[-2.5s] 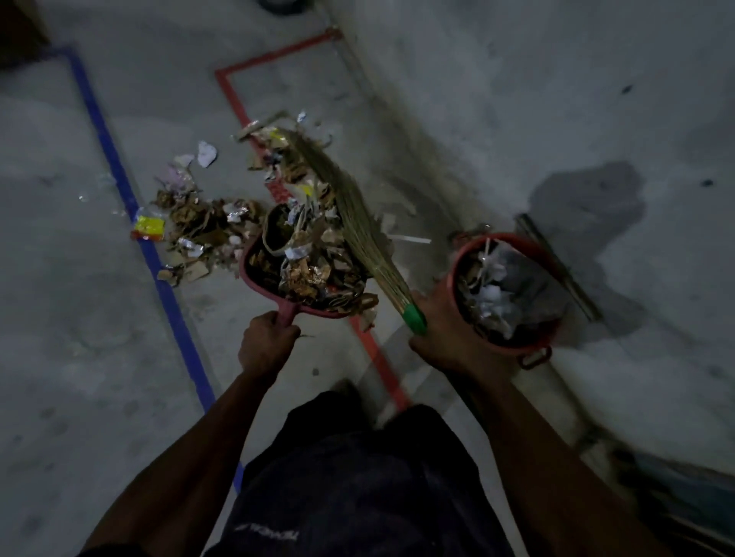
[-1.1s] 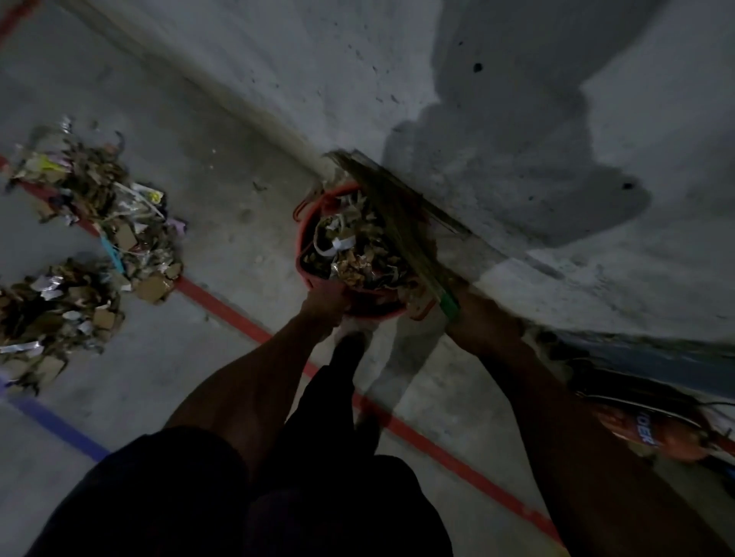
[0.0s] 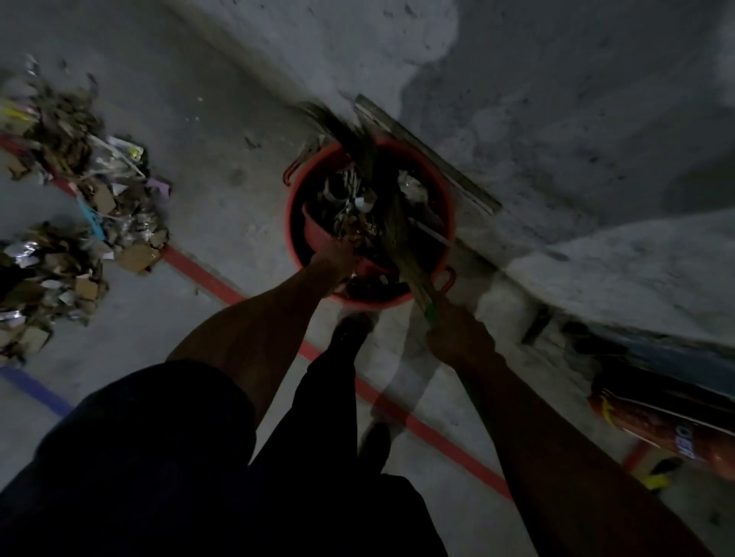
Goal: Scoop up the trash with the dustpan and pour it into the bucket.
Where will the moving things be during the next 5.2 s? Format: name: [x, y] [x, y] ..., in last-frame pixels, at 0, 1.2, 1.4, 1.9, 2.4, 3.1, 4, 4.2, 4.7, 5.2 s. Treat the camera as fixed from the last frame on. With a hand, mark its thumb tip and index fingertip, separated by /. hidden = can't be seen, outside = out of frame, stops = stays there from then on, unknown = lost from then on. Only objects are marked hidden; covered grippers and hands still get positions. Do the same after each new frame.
red plastic dustpan: [342, 235] [327, 250] [318, 266] [334, 503] outside outside outside outside outside outside
grass broom with green handle: [404, 258] [411, 273] [445, 304] [534, 511] outside outside outside outside outside outside
bunch of paper and cardboard scraps: [354, 212] [373, 227] [373, 227] [373, 227] [373, 227] [373, 227] hidden hidden hidden hidden
left hand: [356, 251]/[354, 263] [349, 262]/[341, 269] [353, 300]/[341, 314] [348, 533]/[358, 554] outside outside outside outside outside outside
right hand: [430, 326]/[437, 292] [440, 361]/[447, 314] [471, 396]/[481, 345] outside/[539, 530] outside outside outside outside outside outside

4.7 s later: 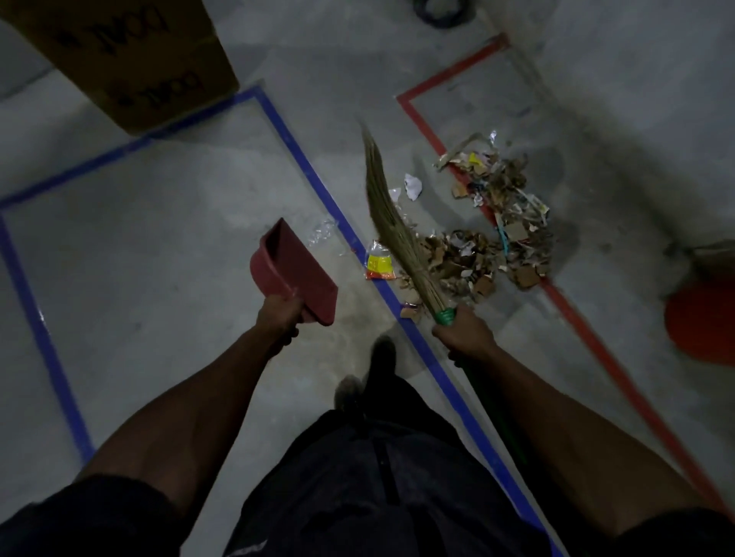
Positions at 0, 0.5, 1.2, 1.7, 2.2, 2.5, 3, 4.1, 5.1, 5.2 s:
red plastic dustpan: [294, 273] [265, 223] [300, 224] [319, 242] [355, 276] [367, 292] [373, 331] [496, 330] [497, 301] [497, 304]
grass broom with green handle: [423, 279] [335, 236] [387, 256] [365, 276] [430, 281] [435, 288] [451, 333] [514, 255] [522, 261] [518, 256]
pile of brown cardboard scraps: [456, 262] [456, 262] [456, 262] [456, 262] [453, 259] [450, 261] [453, 272] [476, 266] [481, 268] [482, 269]
yellow and red wrapper: [380, 264] [380, 264] [380, 264] [380, 264] [377, 246] [381, 235] stops
pink and clear plastic wrapper: [391, 216] [391, 216] [392, 205] [402, 199] [425, 190] [422, 205] stops
left hand: [303, 293]/[302, 309] [270, 242]/[270, 255] [299, 241]/[295, 251] [321, 261]/[319, 271] [363, 292]/[363, 305] [380, 306]/[378, 319] [388, 347]/[387, 355] [512, 353]/[514, 356] [518, 314]/[526, 317] [519, 315]/[527, 319]
right hand: [429, 324]/[445, 315] [339, 265]/[349, 266] [382, 275]/[392, 285] [372, 300]/[379, 305] [443, 304]/[446, 310] [454, 311]/[458, 315] [478, 352]/[485, 351] [537, 279]/[535, 272] [551, 289]/[554, 280] [545, 282]/[546, 273]

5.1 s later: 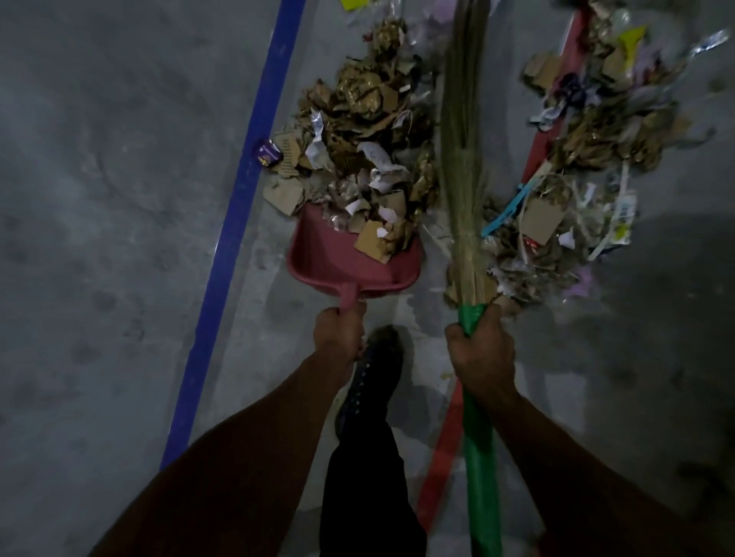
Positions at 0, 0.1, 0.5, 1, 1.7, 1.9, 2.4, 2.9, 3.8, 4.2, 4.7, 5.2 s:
red plastic dustpan: [354, 250] [349, 255] [335, 228] [333, 211] [300, 222] [301, 226] [317, 237] [326, 228] [323, 211] [317, 238] outside hidden
grass broom with green handle: [466, 235] [470, 219] [420, 51] [400, 146] [356, 163] [366, 199] [485, 154] [464, 183] [394, 226] [421, 293] hidden hidden
pile of brown cardboard scraps: [362, 144] [359, 145] [356, 132] [341, 140] [310, 172] [314, 182] [345, 188] [340, 182] [322, 171] [317, 189] hidden hidden
yellow and red wrapper: [355, 3] [355, 3] outside [319, 62] [310, 101] [305, 120] [317, 105] [311, 102] [304, 84] [309, 64] hidden hidden
left hand: [361, 302]/[363, 319] [360, 306]/[361, 324] [339, 280]/[336, 294] [334, 261]/[331, 276] [306, 277]/[299, 287] [301, 296]/[290, 291] [276, 289]/[267, 276] [299, 287]/[283, 280] [300, 270]/[297, 269] [274, 328]/[264, 333] outside unknown
right hand: [452, 324]/[474, 319] [456, 304]/[478, 295] [435, 130]/[463, 93] [463, 209]/[451, 155] [425, 200]/[403, 159] [441, 249]/[415, 197] [525, 235]/[529, 190] [497, 264]/[503, 215] [422, 309]/[425, 257] [436, 437]/[462, 356] unknown

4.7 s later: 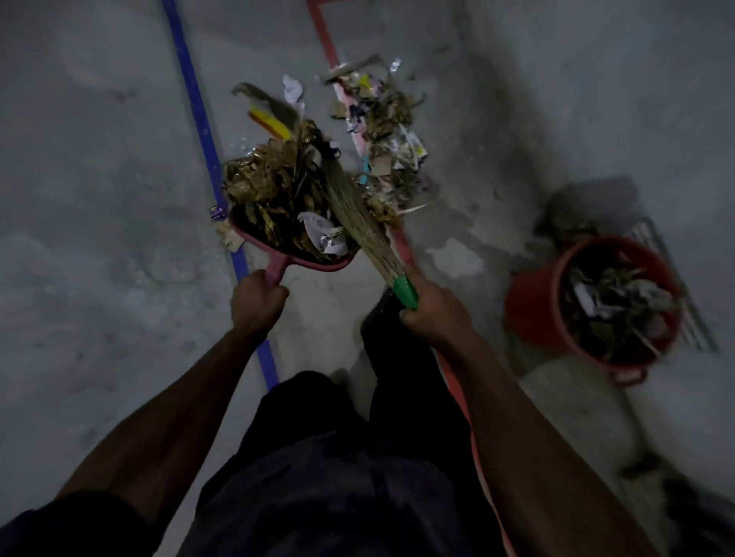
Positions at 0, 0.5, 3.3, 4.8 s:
red plastic dustpan: [293, 224] [400, 301] [720, 341] [724, 392]
grass broom with green handle: [370, 239] [509, 353] outside outside
pile of brown cardboard scraps: [285, 195] [371, 237] [608, 298] [608, 298]
yellow and red wrapper: [270, 123] [354, 175] [362, 255] [362, 255]
left hand: [282, 292]/[275, 294] [370, 383]/[362, 385] [725, 354]/[734, 364] [724, 411]/[708, 432]
right hand: [405, 311]/[402, 263] [543, 449]/[539, 384] outside outside

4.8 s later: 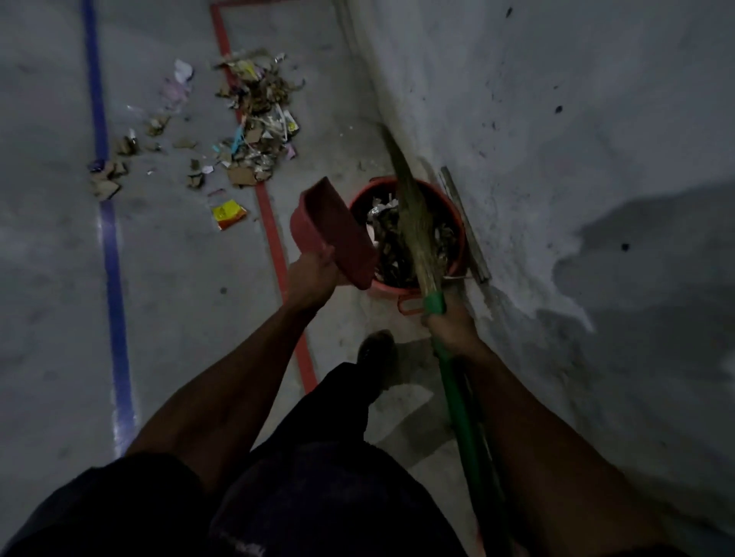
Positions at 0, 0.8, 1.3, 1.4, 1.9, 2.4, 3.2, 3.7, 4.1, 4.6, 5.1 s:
red plastic dustpan: [333, 233] outside outside outside outside outside outside outside outside outside outside
grass broom with green handle: [423, 253] [95, 286] outside outside outside outside outside outside outside outside outside
left hand: [335, 250]/[329, 272] outside outside outside outside outside outside outside outside outside outside
right hand: [424, 316]/[424, 298] [126, 363]/[141, 351] outside outside outside outside outside outside outside outside outside

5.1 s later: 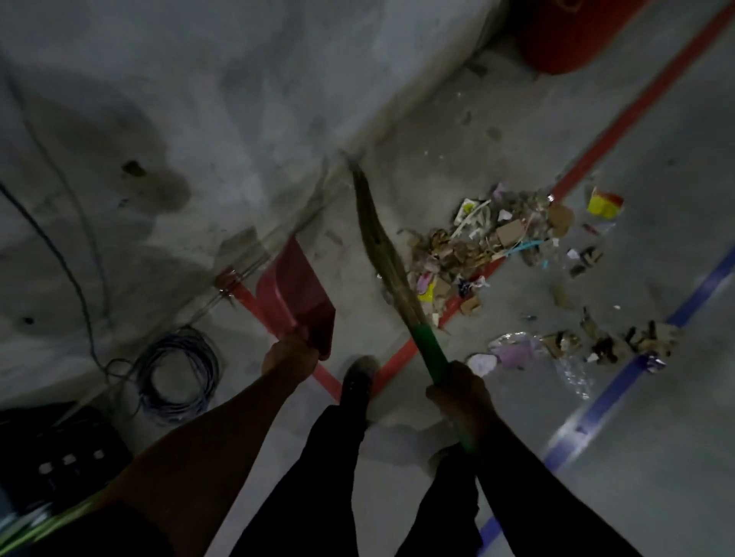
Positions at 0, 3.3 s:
red plastic dustpan: [296, 296] [422, 399]
grass broom with green handle: [403, 295] [557, 408]
pile of mixed litter: [482, 243] [542, 275]
pink and clear plastic wrapper: [516, 351] [550, 352]
left hand: [317, 343]/[306, 330] [426, 441]/[412, 437]
right hand: [432, 390]/[441, 380] [591, 477]/[599, 470]

